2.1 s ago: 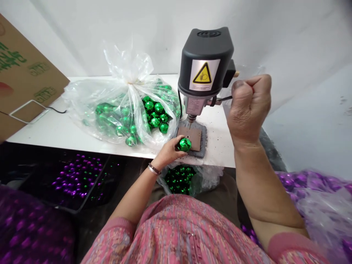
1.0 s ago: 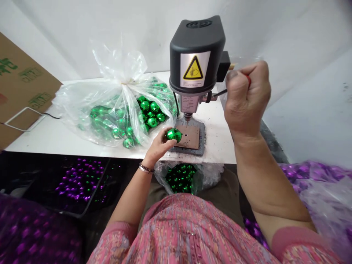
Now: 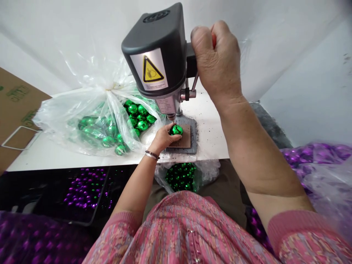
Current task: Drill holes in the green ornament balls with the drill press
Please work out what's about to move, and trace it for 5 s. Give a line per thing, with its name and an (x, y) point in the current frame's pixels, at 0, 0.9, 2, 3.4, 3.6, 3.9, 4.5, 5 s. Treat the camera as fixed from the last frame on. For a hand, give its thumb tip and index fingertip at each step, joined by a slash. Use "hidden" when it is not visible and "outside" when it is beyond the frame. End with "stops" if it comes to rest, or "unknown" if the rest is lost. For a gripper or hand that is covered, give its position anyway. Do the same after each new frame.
drill press lever with red knob: (203, 60) (198, 112) (201, 91) (200, 68) (200, 67) (200, 64) (200, 103) (198, 112)
shiny green ornament ball: (177, 131) (177, 131) (174, 143) hidden hidden hidden hidden hidden
shiny green ornament ball: hidden hidden hidden (167, 134) (171, 131) (176, 131) stops
left hand: (180, 136)/(176, 123) (181, 137)/(176, 123) (177, 151)/(175, 134) (170, 133)/(169, 130) (175, 133)/(171, 128) (180, 137)/(174, 124) stops
right hand: (194, 26)/(210, 45) (190, 116)/(192, 119) (194, 74)/(199, 88) (198, 39)/(204, 61) unknown

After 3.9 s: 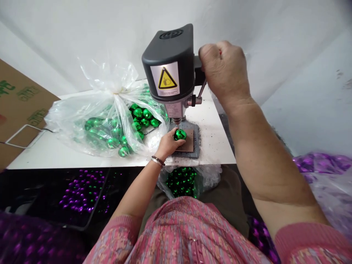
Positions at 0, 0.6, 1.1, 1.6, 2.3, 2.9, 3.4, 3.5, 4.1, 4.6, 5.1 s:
drill press lever with red knob: (208, 75) (207, 108) (204, 117) (204, 120) (206, 97) stops
shiny green ornament ball: (180, 135) (181, 135) (181, 136) (181, 135) (176, 149) hidden hidden hidden hidden hidden hidden
shiny green ornament ball: hidden hidden hidden hidden hidden hidden (155, 122) (156, 123) (171, 136) (176, 135) (180, 135)
left hand: (183, 140)/(178, 128) (185, 142)/(178, 128) (184, 142)/(178, 128) (185, 141)/(178, 128) (178, 158)/(175, 142) (158, 144)/(161, 137) (160, 124)/(153, 121) (159, 126)/(152, 120) (173, 138)/(173, 134) (179, 138)/(176, 131) (184, 140)/(180, 130)
right hand: (206, 44)/(208, 66) (198, 108)/(203, 112) (198, 121)/(199, 121) (199, 128)/(198, 127) (204, 83)/(210, 93) (202, 90)/(209, 96) (201, 92)/(206, 100) (200, 92)/(206, 100) (200, 91)/(205, 100) stops

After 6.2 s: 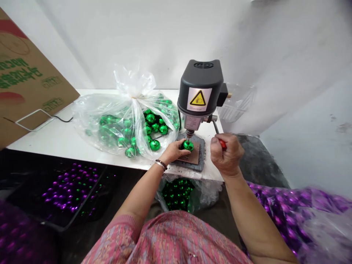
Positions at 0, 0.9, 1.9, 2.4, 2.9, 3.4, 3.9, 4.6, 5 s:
drill press lever with red knob: (218, 134) (225, 119) (225, 121) (227, 113) (227, 101) (228, 99) (230, 100) (221, 131) (219, 134)
shiny green ornament ball: (188, 146) (181, 175) hidden hidden hidden hidden hidden hidden hidden
shiny green ornament ball: (155, 145) (155, 145) (159, 136) (177, 146) (182, 144) (188, 146) stops
left hand: (190, 152)/(187, 139) (180, 178)/(181, 160) (162, 137)/(161, 133) (177, 145)/(176, 137) (185, 145)/(184, 142) (189, 151)/(187, 139) stops
right hand: (213, 140)/(213, 140) (225, 110)/(227, 117) (222, 116)/(225, 122) (227, 97)/(232, 107) (231, 78)/(228, 92) (232, 76)/(229, 92) (231, 81)/(237, 95) (217, 134)/(217, 135) (216, 138)/(214, 137)

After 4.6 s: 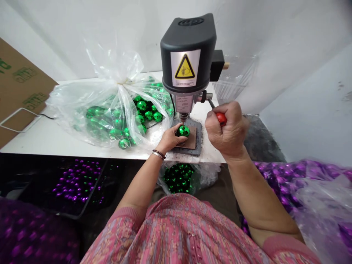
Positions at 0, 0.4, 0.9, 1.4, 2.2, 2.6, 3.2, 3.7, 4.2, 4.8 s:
drill press lever with red knob: (216, 111) (214, 114) (216, 114) (223, 91) (221, 92) (222, 93) (220, 91) (220, 96) (215, 113) (213, 116)
shiny green ornament ball: (183, 131) (183, 131) (183, 132) (178, 168) hidden hidden hidden hidden hidden hidden
shiny green ornament ball: hidden hidden hidden hidden (156, 121) (173, 138) (180, 131) (183, 131) stops
left hand: (187, 138)/(183, 124) (186, 138)/(183, 124) (186, 139)/(183, 124) (174, 162)/(179, 147) (159, 124)/(155, 116) (173, 137)/(173, 132) (184, 134)/(180, 126) (187, 137)/(181, 124) stops
right hand: (211, 114)/(212, 116) (211, 119)/(209, 118) (213, 111)/(213, 113) (222, 74)/(229, 87) (220, 82)/(221, 90) (219, 79)/(218, 88) (213, 76)/(218, 87) (215, 88)/(218, 97) (210, 117)/(211, 117) (210, 119)/(210, 119)

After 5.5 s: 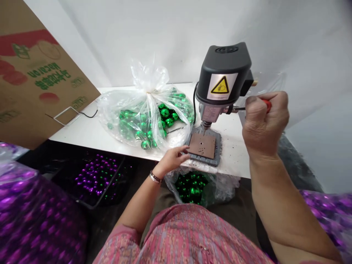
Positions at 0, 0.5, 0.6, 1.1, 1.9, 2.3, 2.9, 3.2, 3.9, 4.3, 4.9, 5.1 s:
drill press lever with red knob: (251, 108) (253, 108) (253, 108) (253, 97) (255, 90) (256, 89) (259, 89) (256, 99) (242, 124) (241, 126) (251, 109) (253, 108)
shiny green ornament ball: hidden (164, 133) (168, 131) (188, 142) (189, 145) (196, 136) (201, 139) (201, 139) (203, 140) (203, 140) (201, 145) (197, 163)
left hand: (188, 155)/(190, 147) (166, 138)/(165, 130) (171, 135)/(168, 126) (186, 140)/(187, 134) (191, 150)/(190, 138) (200, 140)/(193, 133) (203, 146)/(202, 133) (204, 147)/(202, 133) (205, 147)/(203, 133) (205, 147)/(202, 133) (203, 152)/(203, 137) (195, 167)/(203, 148)
right hand: (250, 97)/(254, 106) (249, 99)/(251, 107) (248, 100)/(250, 109) (250, 79)/(259, 91) (260, 65)/(264, 81) (257, 64)/(268, 81) (257, 65)/(270, 82) (252, 87)/(260, 99) (237, 127)/(237, 127) (236, 130)/(236, 128) (255, 98)/(254, 107) (254, 99)/(256, 107)

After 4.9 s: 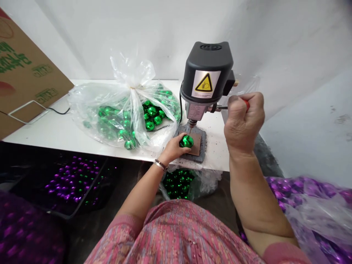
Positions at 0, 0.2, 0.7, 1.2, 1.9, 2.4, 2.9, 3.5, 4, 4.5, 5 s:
drill press lever with red knob: (232, 107) (233, 107) (233, 106) (234, 105) (238, 98) (238, 84) (237, 84) (241, 90) (225, 121) (223, 125) (234, 102)
shiny green ornament ball: (187, 142) (183, 160) hidden hidden hidden hidden hidden hidden hidden hidden hidden
shiny green ornament ball: (150, 126) (150, 126) (151, 124) (174, 136) (183, 136) (183, 136) (183, 136) (188, 137) (189, 137) (189, 137) (184, 141)
left hand: (189, 150)/(189, 134) (181, 164)/(189, 145) (156, 128)/(151, 121) (171, 136)/(174, 134) (184, 138)/(182, 130) (187, 140)/(184, 130) (188, 140)/(183, 131) (191, 144)/(188, 131) (192, 144)/(190, 133) (192, 144)/(190, 133) (188, 149)/(187, 137)
right hand: (236, 97)/(235, 106) (235, 98)/(236, 105) (235, 99)/(236, 106) (236, 95)/(236, 105) (235, 78)/(244, 93) (244, 55)/(247, 74) (240, 54)/(246, 73) (238, 71)/(252, 85) (219, 123)/(219, 123) (219, 130)/(219, 127) (237, 87)/(239, 98)

